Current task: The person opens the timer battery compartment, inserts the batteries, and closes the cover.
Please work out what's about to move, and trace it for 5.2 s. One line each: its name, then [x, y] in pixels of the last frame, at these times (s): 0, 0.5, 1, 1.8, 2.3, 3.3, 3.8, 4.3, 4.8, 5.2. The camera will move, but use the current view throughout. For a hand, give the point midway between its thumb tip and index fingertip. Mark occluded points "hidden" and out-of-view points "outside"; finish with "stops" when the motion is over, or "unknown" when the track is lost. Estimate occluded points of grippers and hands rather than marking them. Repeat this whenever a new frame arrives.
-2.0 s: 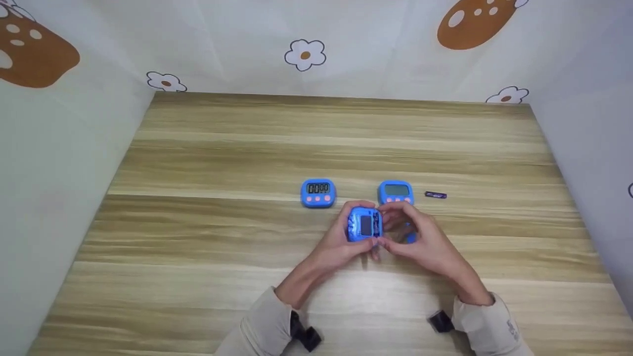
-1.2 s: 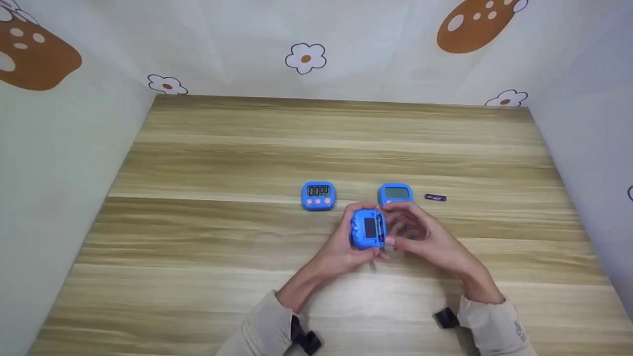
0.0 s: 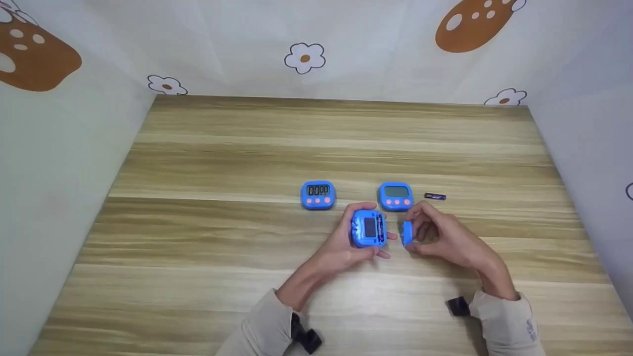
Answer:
blue battery cover: [407, 233] [390, 229] [382, 228] [377, 228] [376, 228] [381, 234] [371, 247] [369, 244] hidden hidden
right hand: [404, 237] [391, 229] [380, 231] [380, 233] [380, 233] [382, 230] [380, 239] [380, 238] [376, 234] [381, 232]

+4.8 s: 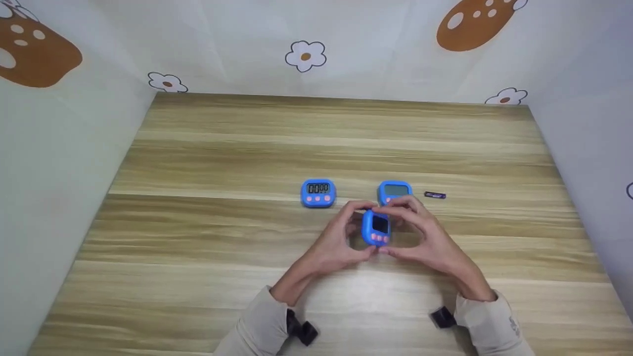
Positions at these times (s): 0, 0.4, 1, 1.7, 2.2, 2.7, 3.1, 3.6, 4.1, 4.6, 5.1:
blue digital timer: [376, 227] [377, 224] [375, 227] [365, 193] stops
blue digital timer: [395, 192] [395, 192] [395, 192] [395, 192] [395, 192] [395, 192] [397, 195] [385, 199] [379, 218] stops
left hand: [373, 231] [369, 229] [374, 231] [360, 197] [358, 197] [385, 194] [392, 197] [381, 202] [375, 222] stops
right hand: [376, 233] [381, 230] [379, 231] [389, 215] [392, 215] [408, 201] [411, 201] [403, 205] [387, 223] stops

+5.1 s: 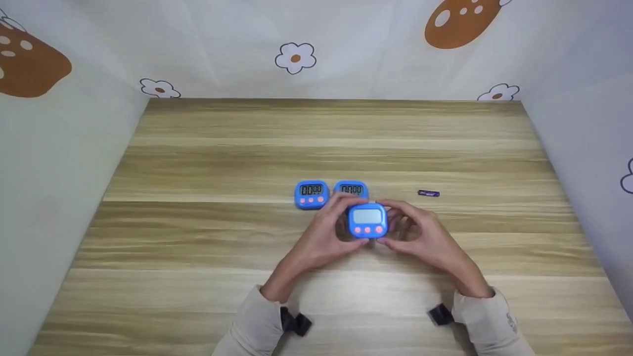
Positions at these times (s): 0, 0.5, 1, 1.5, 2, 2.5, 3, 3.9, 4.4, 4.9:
blue digital timer: [368, 221] [368, 222] [374, 225] [370, 219] [369, 220] [369, 216] [366, 221] [359, 230] [359, 230] [355, 226]
blue battery cover: hidden hidden hidden [371, 231] [369, 231] [375, 225] [378, 223] [370, 231] [373, 231] [399, 217]
left hand: [364, 224] [363, 226] [369, 229] [367, 222] [367, 223] [357, 215] [361, 217] [364, 221] [364, 222] [357, 213]
right hand: [376, 226] [376, 227] [372, 229] [377, 223] [377, 224] [387, 217] [376, 226] [367, 234] [370, 234] [395, 221]

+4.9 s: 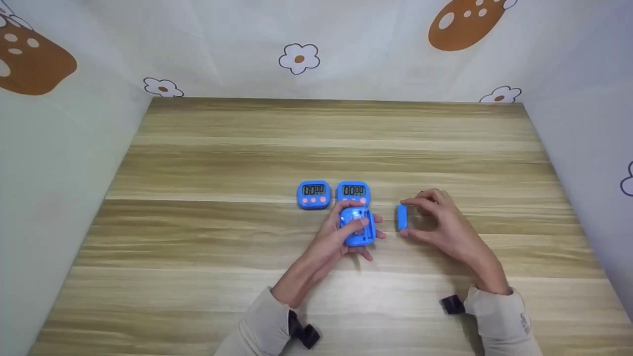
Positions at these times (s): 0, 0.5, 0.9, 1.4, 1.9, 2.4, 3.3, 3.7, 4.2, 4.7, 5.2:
blue battery cover: [402, 218] [403, 225] [403, 225] [403, 225] [403, 225] [403, 225] [403, 225] [403, 225] [404, 222] [407, 225] [384, 224]
small dark battery: [431, 194] [430, 194] [431, 201] [401, 205] [388, 220] [382, 227] [379, 225] stops
left hand: [360, 213] [360, 214] [361, 216] [363, 216] [366, 217] [368, 219] [371, 224] [372, 229] [371, 223] stops
right hand: [398, 222] [417, 204] [430, 205] [404, 211] [387, 224] [377, 235] [375, 226] [377, 228] [399, 223] [402, 229] [384, 224]

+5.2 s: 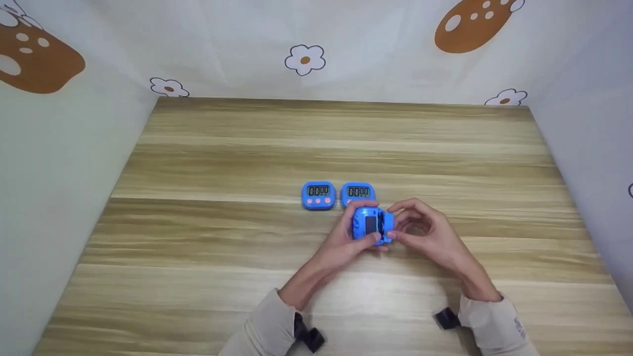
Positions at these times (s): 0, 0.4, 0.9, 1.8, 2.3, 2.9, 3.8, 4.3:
blue digital timer: [369, 225] [369, 227] [367, 226] [367, 227] [368, 227] [369, 228] [374, 225] [382, 229]
blue battery cover: [389, 225] [385, 226] [382, 225] [380, 228] [380, 228] [382, 229] [374, 237] hidden
right hand: [388, 226] [383, 227] [381, 229] [382, 231] [384, 233] [383, 232] [383, 230] [377, 233]

